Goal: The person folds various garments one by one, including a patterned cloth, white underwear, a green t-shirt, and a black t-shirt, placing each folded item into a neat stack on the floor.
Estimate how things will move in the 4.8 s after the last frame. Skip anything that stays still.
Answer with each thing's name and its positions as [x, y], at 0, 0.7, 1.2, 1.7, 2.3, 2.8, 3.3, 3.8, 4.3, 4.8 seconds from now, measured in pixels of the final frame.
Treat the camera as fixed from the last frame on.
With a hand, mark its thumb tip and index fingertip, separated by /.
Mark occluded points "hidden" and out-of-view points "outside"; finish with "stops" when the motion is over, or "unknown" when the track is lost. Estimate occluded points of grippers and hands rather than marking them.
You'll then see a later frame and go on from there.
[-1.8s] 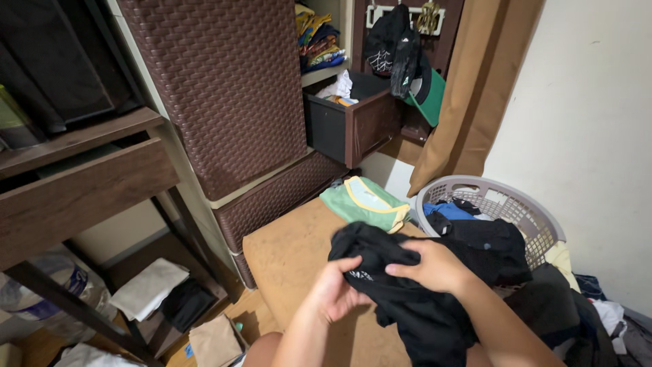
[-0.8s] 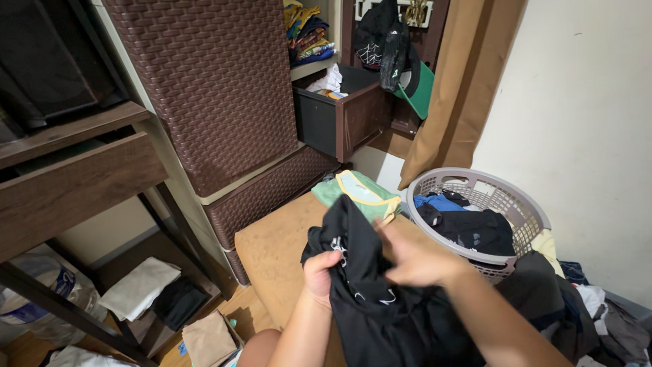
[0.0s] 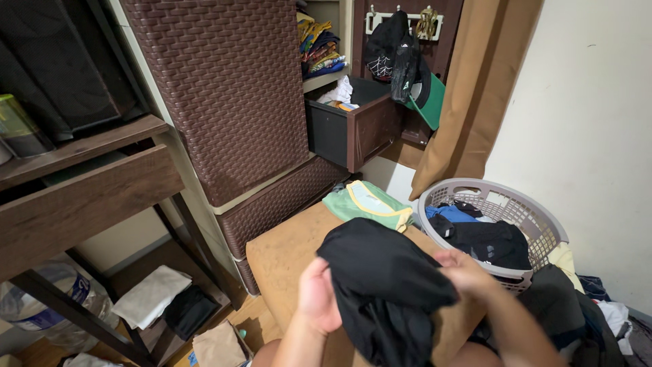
black t-shirt with white crown print: [385, 283] [379, 271] [360, 277] [351, 244] [417, 182] [366, 244] [381, 244] [364, 251] [391, 246] [403, 205]
left hand: [333, 253]/[366, 246] [299, 256]/[323, 257] [432, 245]/[424, 256] [252, 204]/[282, 195] [347, 238]/[337, 252] [374, 232]/[392, 193] [430, 252]/[426, 229] [423, 240]/[419, 225] [339, 179]/[322, 193] [289, 117]/[284, 118]
right hand: [431, 262]/[423, 247] [493, 216]/[494, 210] [354, 308]/[342, 304] [425, 179]/[415, 178] outside [405, 225]/[394, 221] [346, 273]/[334, 266] [349, 297]/[339, 287] [469, 199]/[502, 174] [462, 128]/[464, 123]

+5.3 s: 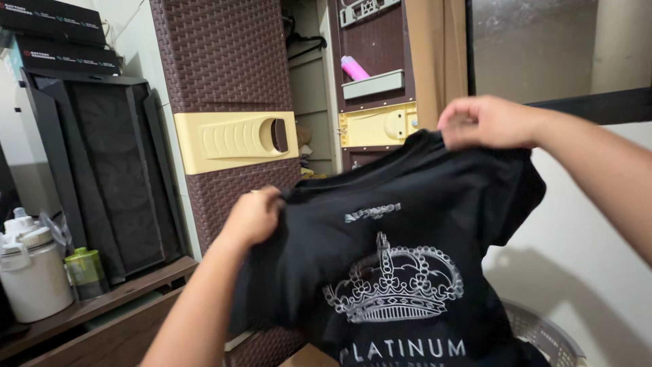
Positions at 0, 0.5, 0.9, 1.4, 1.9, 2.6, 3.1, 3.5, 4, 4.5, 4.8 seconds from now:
black t-shirt with white crown print: [392, 267] [410, 288] [388, 241] [389, 268] outside outside [390, 326] [367, 324] outside outside outside
left hand: [282, 201]/[283, 188] [244, 208]/[243, 203] [221, 164]/[209, 168] [232, 241]/[230, 224] outside outside [239, 326]/[242, 313] [235, 313]/[225, 308] outside outside/[398, 362] outside
right hand: [445, 139]/[441, 134] [545, 158]/[529, 153] [572, 133]/[555, 122] [554, 183]/[535, 174] [483, 289]/[465, 284] outside [520, 266]/[512, 259] [470, 249]/[467, 243] outside outside outside

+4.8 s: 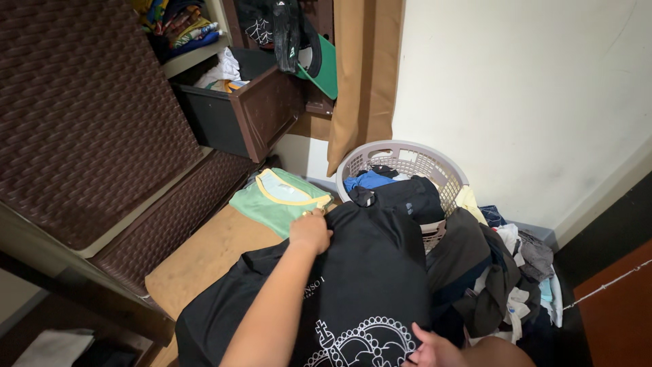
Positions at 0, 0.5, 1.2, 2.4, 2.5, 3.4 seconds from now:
black t-shirt with white crown print: [341, 296] [334, 285] [252, 159] [296, 319] [296, 314] [288, 296]
left hand: [330, 232]/[315, 219] [267, 184]/[273, 176] [106, 43]/[83, 24] outside [192, 360]/[209, 342] [220, 298]/[197, 312]
right hand: [413, 324]/[396, 336] [443, 269]/[450, 267] [362, 15]/[368, 16] [430, 330]/[409, 310] [404, 276]/[390, 272] [335, 249]/[328, 226]

